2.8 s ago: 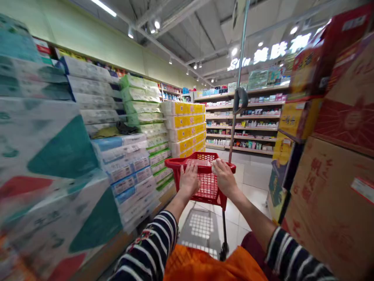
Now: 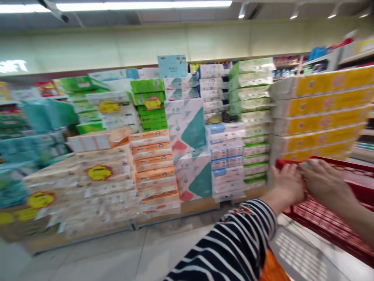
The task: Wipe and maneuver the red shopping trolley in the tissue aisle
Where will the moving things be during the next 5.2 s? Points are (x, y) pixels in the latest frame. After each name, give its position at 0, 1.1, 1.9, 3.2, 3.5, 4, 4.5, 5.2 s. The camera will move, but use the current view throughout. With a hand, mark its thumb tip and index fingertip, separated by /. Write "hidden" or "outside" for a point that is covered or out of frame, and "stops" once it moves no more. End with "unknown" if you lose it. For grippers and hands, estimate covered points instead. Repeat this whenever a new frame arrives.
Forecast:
red shopping trolley: (333, 209) outside (369, 218) (373, 219) outside outside outside outside
crumpled white wiping cloth: (304, 167) outside outside outside outside outside outside outside
left hand: (304, 188)/(299, 168) (360, 209)/(354, 180) (333, 201)/(332, 176) (317, 192)/(315, 172) (317, 193)/(322, 176) (323, 197)/(327, 179) (329, 198)/(327, 177) (351, 204)/(344, 177)
right hand: (300, 177)/(287, 166) outside outside outside outside outside outside outside

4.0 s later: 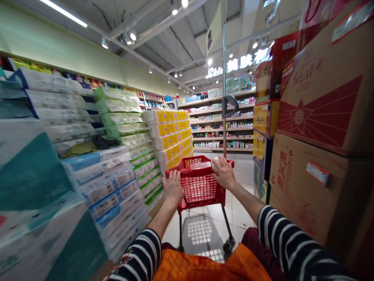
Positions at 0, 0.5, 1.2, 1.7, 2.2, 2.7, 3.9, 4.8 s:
red shopping trolley: (200, 183) (201, 183) (204, 177) (208, 172) (206, 172) (198, 183) (198, 184) (196, 181)
crumpled white wiping cloth: (216, 163) (228, 160) (228, 158) (228, 159) (224, 158) (220, 162) (194, 164) (193, 164)
left hand: (181, 184)/(180, 171) (182, 183)/(180, 171) (190, 180)/(184, 167) unknown
right hand: (214, 171)/(212, 161) (229, 165)/(224, 159) (231, 161)/(225, 154) (228, 161)/(225, 155) (222, 162)/(218, 157) (220, 167)/(215, 160) (198, 172)/(192, 165) (197, 171)/(190, 165)

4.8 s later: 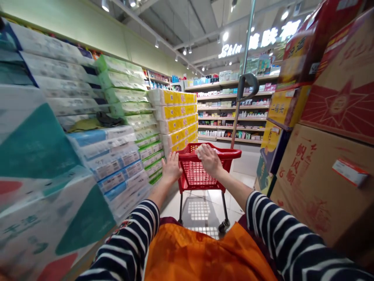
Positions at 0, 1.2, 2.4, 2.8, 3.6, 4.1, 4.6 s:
crumpled white wiping cloth: (200, 151) (196, 153) (233, 149) (216, 151) (225, 149) (226, 148) (222, 150)
left hand: (180, 166)/(179, 153) (186, 166)/(185, 155) (189, 166)/(190, 153) (195, 168)/(194, 153) (200, 168)/(194, 152) (189, 167)/(184, 153) (184, 168)/(181, 155)
right hand: (204, 158)/(197, 151) (197, 161)/(191, 154) (232, 156)/(228, 148) (220, 157)/(215, 150) (222, 153)/(219, 149) (225, 151)/(222, 147) (223, 155)/(218, 148)

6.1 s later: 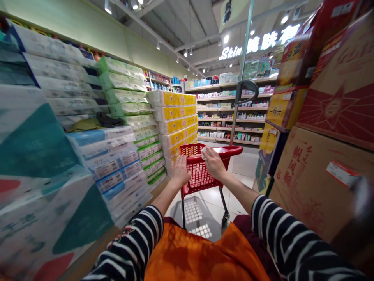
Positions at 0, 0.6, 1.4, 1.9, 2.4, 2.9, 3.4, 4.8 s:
red shopping trolley: (205, 167) (203, 169) (198, 170) (198, 169) (196, 171) (195, 174) (191, 176) (196, 179)
crumpled white wiping cloth: (204, 152) (215, 154) (225, 155) (228, 155) (225, 159) (230, 161) (215, 162) (195, 172)
left hand: (189, 170)/(186, 156) (205, 175)/(203, 160) (213, 177)/(210, 160) (217, 174)/(211, 160) (217, 176)/(213, 161) (220, 181)/(216, 164) (210, 184)/(207, 166) (184, 190)/(182, 175)
right hand: (206, 159)/(201, 152) (218, 158)/(212, 153) (226, 161)/(220, 155) (232, 162)/(225, 156) (225, 167)/(220, 161) (230, 166)/(227, 159) (218, 167)/(215, 161) (199, 176)/(195, 170)

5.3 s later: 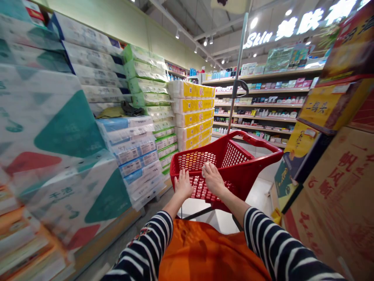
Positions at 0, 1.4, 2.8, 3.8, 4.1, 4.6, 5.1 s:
crumpled white wiping cloth: (205, 169) (232, 161) (243, 157) (182, 165) (177, 175) (175, 168) (185, 169)
left hand: (191, 187)/(188, 171) (189, 185)/(189, 171) (201, 184)/(200, 169) (172, 190)/(170, 175) (169, 199)/(168, 183) (173, 199)/(171, 184) (180, 199)/(179, 182)
right hand: (208, 175)/(204, 167) (232, 166)/(228, 160) (243, 163)/(240, 155) (185, 174)/(178, 169) (180, 183)/(174, 179) (179, 178)/(172, 173) (189, 181)/(182, 176)

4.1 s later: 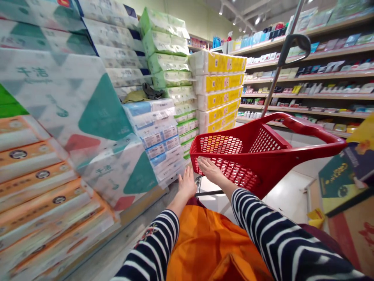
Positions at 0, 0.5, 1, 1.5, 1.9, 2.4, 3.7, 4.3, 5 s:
red shopping trolley: (245, 158) (242, 157) (241, 157) (238, 156) (238, 157) (239, 159) stops
crumpled white wiping cloth: (200, 162) (199, 155) (209, 157) (224, 176) (225, 169) (234, 162) (292, 153) (273, 156) (248, 156)
left hand: (193, 185)/(191, 169) (197, 185)/(194, 170) (204, 186)/(203, 170) (212, 190)/(211, 173) (219, 188)/(218, 170) (228, 189)/(228, 171) (250, 193)/(252, 173) (248, 193)/(250, 174) (236, 184)/(238, 168)
right hand: (203, 170)/(197, 166) (202, 165)/(195, 160) (213, 169)/(206, 164) (225, 180)/(218, 177) (227, 177)/(219, 171) (238, 172)/(230, 164) (291, 164)/(285, 152) (276, 169)/(268, 159) (250, 167)/(243, 159)

